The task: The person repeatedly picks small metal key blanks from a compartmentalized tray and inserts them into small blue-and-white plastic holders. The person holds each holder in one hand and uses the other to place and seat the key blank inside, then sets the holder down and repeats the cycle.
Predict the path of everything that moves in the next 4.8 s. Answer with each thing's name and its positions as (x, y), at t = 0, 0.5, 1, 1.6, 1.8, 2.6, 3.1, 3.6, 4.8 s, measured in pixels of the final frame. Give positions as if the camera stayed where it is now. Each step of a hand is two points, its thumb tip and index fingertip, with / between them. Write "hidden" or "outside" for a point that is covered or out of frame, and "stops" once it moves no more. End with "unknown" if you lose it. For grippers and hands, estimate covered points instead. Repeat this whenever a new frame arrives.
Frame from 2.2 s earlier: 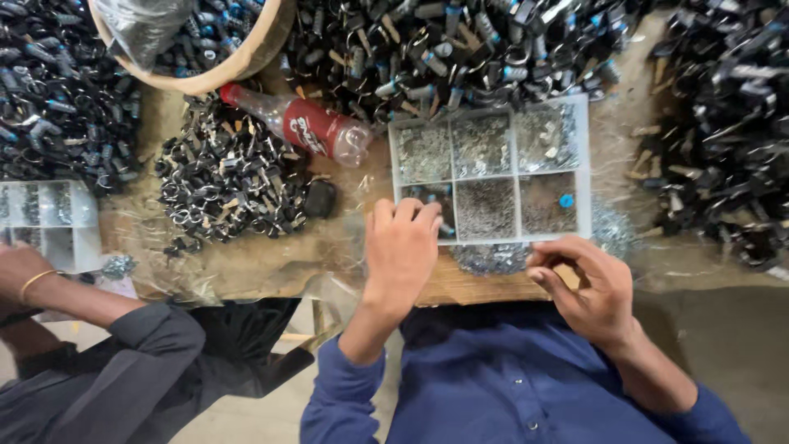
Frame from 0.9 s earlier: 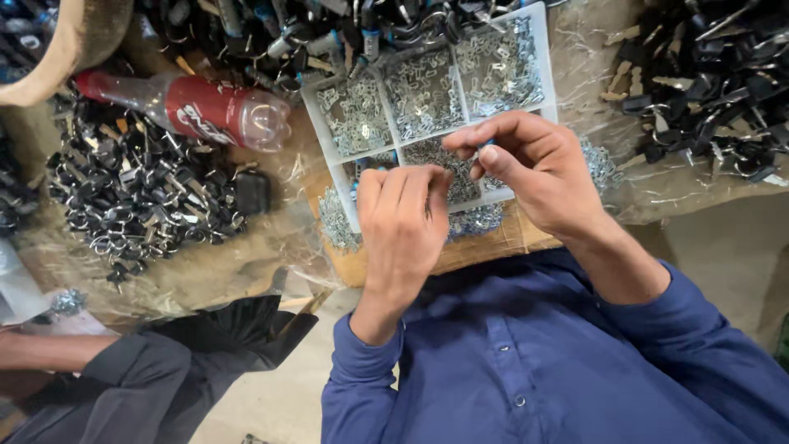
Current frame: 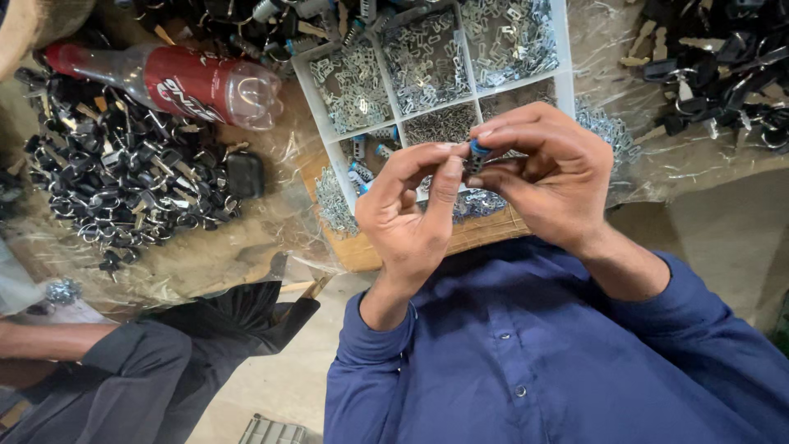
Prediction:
blue-capped lock cylinder: (477, 157) (477, 157) (478, 157) (474, 164) (469, 163) (474, 145) (474, 139) stops
left hand: (454, 164)/(446, 150) (461, 162)/(449, 156) (457, 168)/(438, 164) (455, 175)/(431, 178) (455, 172)/(430, 178) (456, 161)/(446, 150) (452, 152)/(446, 142) stops
right hand: (479, 168)/(485, 139) (480, 168)/(486, 145) (480, 166)/(488, 142) (477, 171)/(484, 152) (477, 171)/(480, 155) (481, 159)/(485, 127) (481, 159)/(479, 128) (476, 156)/(481, 120) (478, 152)/(482, 117)

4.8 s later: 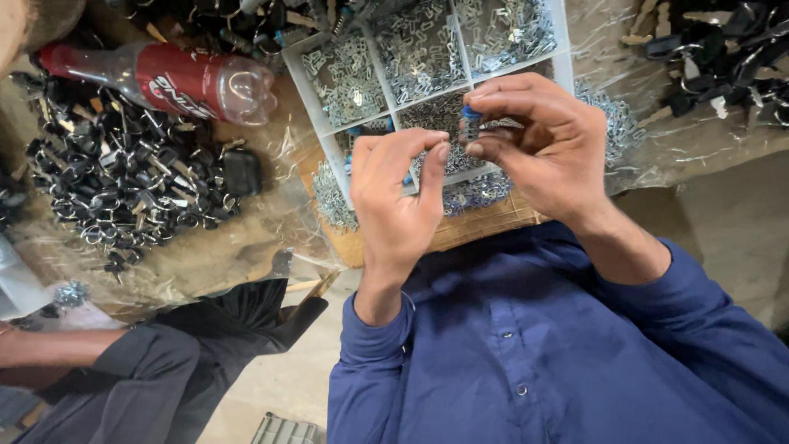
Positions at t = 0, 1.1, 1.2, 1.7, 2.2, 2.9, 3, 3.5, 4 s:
blue-capped lock cylinder: (469, 126) (466, 134) (469, 134) (475, 124) (467, 126) (472, 143) (470, 147) (473, 122) (472, 120)
right hand: (476, 141)/(479, 104) (476, 147)/(476, 114) (475, 147)/(475, 117) (481, 147)/(473, 101) (473, 139)/(475, 111) (465, 154)/(482, 134) (465, 155)/(481, 137) (474, 139)/(482, 110) (475, 135)/(483, 104)

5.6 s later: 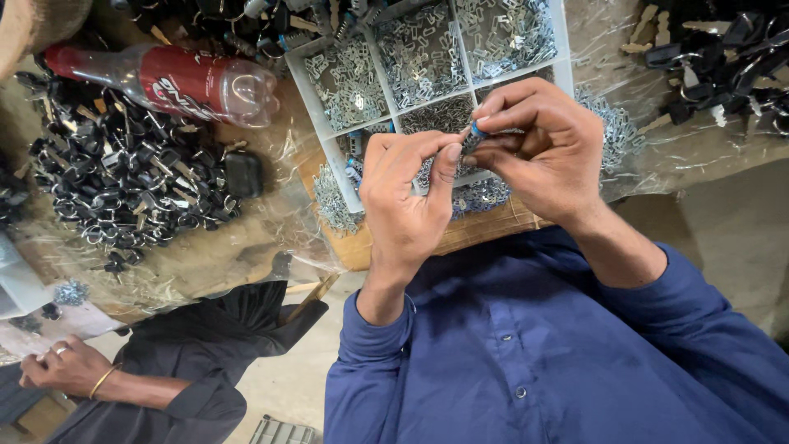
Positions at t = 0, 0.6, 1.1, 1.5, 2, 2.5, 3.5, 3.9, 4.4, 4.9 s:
blue-capped lock cylinder: (472, 138) (617, 192) (641, 261) (737, 275) (678, 211) (623, 295) (537, 284) (527, 286) (538, 291) (530, 294)
black-headed keys on a ring: hidden hidden hidden (638, 305) (650, 211) stops
left hand: (457, 149)/(453, 138) (542, 183)/(553, 164) (621, 102)/(669, 86) (598, 316)/(618, 306) (557, 244)/(571, 228) (566, 248)/(572, 220) (490, 308)/(490, 306) (515, 287)/(520, 281) (483, 276)/(476, 253) (479, 265)/(480, 250)
right hand: (475, 147)/(487, 128) (603, 214)/(629, 182) (628, 277)/(659, 251) (711, 286)/(760, 261) (652, 225)/(695, 198) (608, 309)/(633, 289) (535, 303)/(536, 270) (530, 300)/(527, 271) (538, 304)/(535, 274) (530, 307)/(529, 279)

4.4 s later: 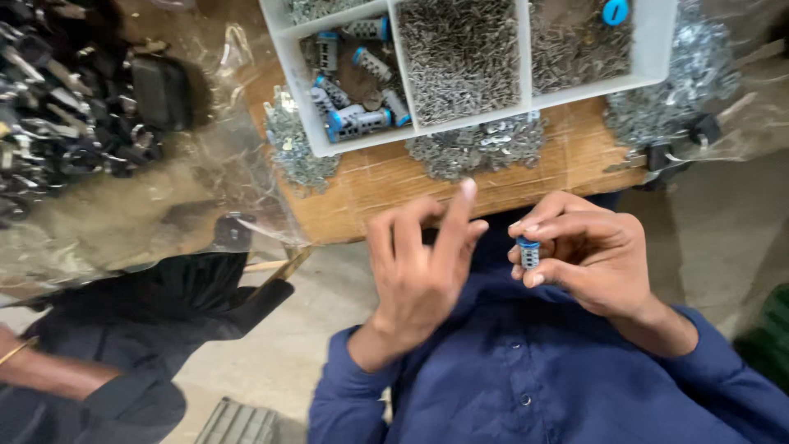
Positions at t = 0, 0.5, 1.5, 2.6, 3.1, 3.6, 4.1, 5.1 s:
blue-capped lock cylinder: (529, 253) (520, 257) (471, 272) (500, 261) (526, 247) (539, 261) (625, 247) (542, 250)
left hand: (464, 236)/(456, 207) (460, 223)/(462, 203) (465, 282)/(453, 269) (398, 237)/(403, 223) (499, 261)/(503, 258) (534, 260)/(559, 252) (591, 206)/(619, 165) (531, 260)/(544, 254)
right hand: (529, 268)/(527, 232) (519, 272)/(519, 238) (482, 295)/(468, 263) (506, 284)/(499, 251) (528, 268)/(529, 230) (541, 281)/(545, 245) (617, 261)/(633, 226) (545, 266)/(549, 232)

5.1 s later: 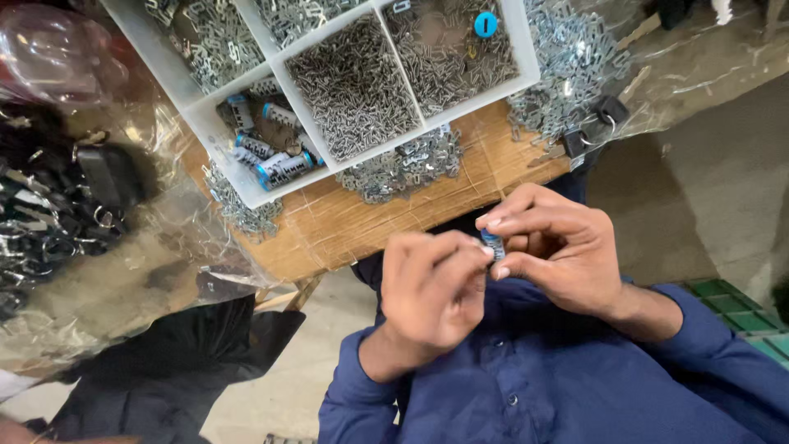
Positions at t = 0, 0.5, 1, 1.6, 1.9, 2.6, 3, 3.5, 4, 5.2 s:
blue-capped lock cylinder: (493, 245) (430, 265) (433, 276) (442, 262) (441, 249) (430, 266) (452, 258) (447, 245) (450, 252) (552, 214)
black-headed keys on a ring: (594, 130) (594, 130) (594, 130) (594, 130) (594, 130) (594, 130) (594, 130) (594, 130) (594, 130) (454, 234)
tiny metal wafer: hidden hidden hidden (362, 205) (362, 205) (362, 205) (379, 232) (401, 267) hidden hidden
left hand: (478, 258)/(482, 254) (331, 254)/(304, 240) (307, 263)/(275, 244) (354, 261)/(317, 243) (339, 265)/(332, 264) (414, 294)/(415, 281) (364, 255)/(338, 237) (379, 260)/(372, 264) (439, 257)/(428, 262) (500, 249)/(465, 227)
right hand: (500, 260)/(495, 227) (441, 280)/(419, 253) (444, 285)/(424, 261) (450, 276)/(433, 249) (447, 263)/(434, 235) (442, 279)/(425, 253) (459, 272)/(443, 240) (453, 264)/(442, 230) (457, 265)/(451, 237) (571, 226)/(559, 211)

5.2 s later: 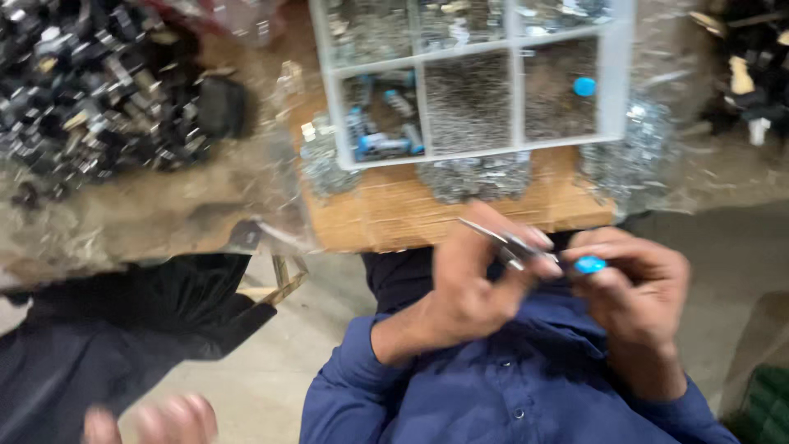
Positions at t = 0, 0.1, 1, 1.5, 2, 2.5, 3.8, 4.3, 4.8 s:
blue-capped lock cylinder: (588, 265) (553, 275) (513, 312) (407, 275) (470, 283) (487, 271) hidden hidden hidden
black-headed keys on a ring: (515, 250) (526, 278) (480, 325) (457, 301) (437, 281) (453, 277) hidden hidden hidden
blue-capped lock cylinder: hidden hidden hidden hidden hidden hidden (424, 108) (495, 64) (499, 54)
left hand: (559, 270)/(537, 242) (538, 285)/(523, 266) (508, 335)/(527, 311) (424, 270)/(426, 252) (449, 285)/(458, 263) (475, 280)/(481, 259) (408, 111)/(394, 100) (456, 86)/(459, 68) (475, 79)/(475, 62)
right hand: (604, 279)/(595, 264) (563, 282)/(556, 264) (504, 314)/(497, 297) (456, 359)/(437, 335) (483, 373)/(466, 336) (631, 258)/(661, 239) (450, 101)/(414, 69) (495, 76)/(495, 43) (492, 81)/(502, 21)

